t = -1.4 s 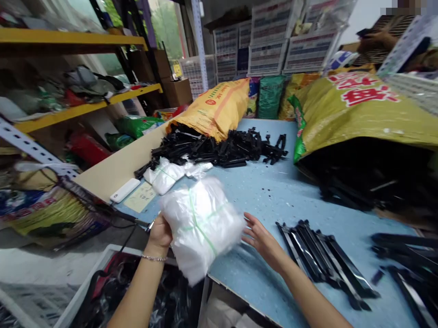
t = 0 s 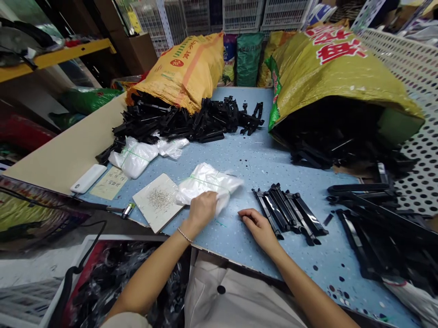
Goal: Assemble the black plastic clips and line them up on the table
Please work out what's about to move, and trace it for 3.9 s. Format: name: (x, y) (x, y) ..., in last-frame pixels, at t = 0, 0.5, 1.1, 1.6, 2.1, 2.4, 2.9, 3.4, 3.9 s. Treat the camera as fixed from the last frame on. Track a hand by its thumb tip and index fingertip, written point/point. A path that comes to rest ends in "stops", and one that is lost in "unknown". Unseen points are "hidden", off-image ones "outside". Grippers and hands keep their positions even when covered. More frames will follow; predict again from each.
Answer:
large bundle of clear plastic bags tied with green string: (208, 187) (205, 199) (201, 193) stops
left hand: (217, 200)/(217, 202) (172, 191)/(169, 182) (203, 212)/(207, 204) (199, 215)/(200, 217) (205, 214)/(205, 214) (204, 215)/(204, 213) (215, 216)/(213, 224) (216, 220)/(213, 225) (212, 220)/(212, 227)
right hand: (243, 218)/(239, 216) (246, 217)/(243, 214) (243, 219)/(240, 217) (243, 219)/(240, 217) (242, 221)/(239, 217) (241, 221)/(239, 218) (223, 225)/(220, 224) (215, 224)/(219, 228) (216, 225)/(220, 229)

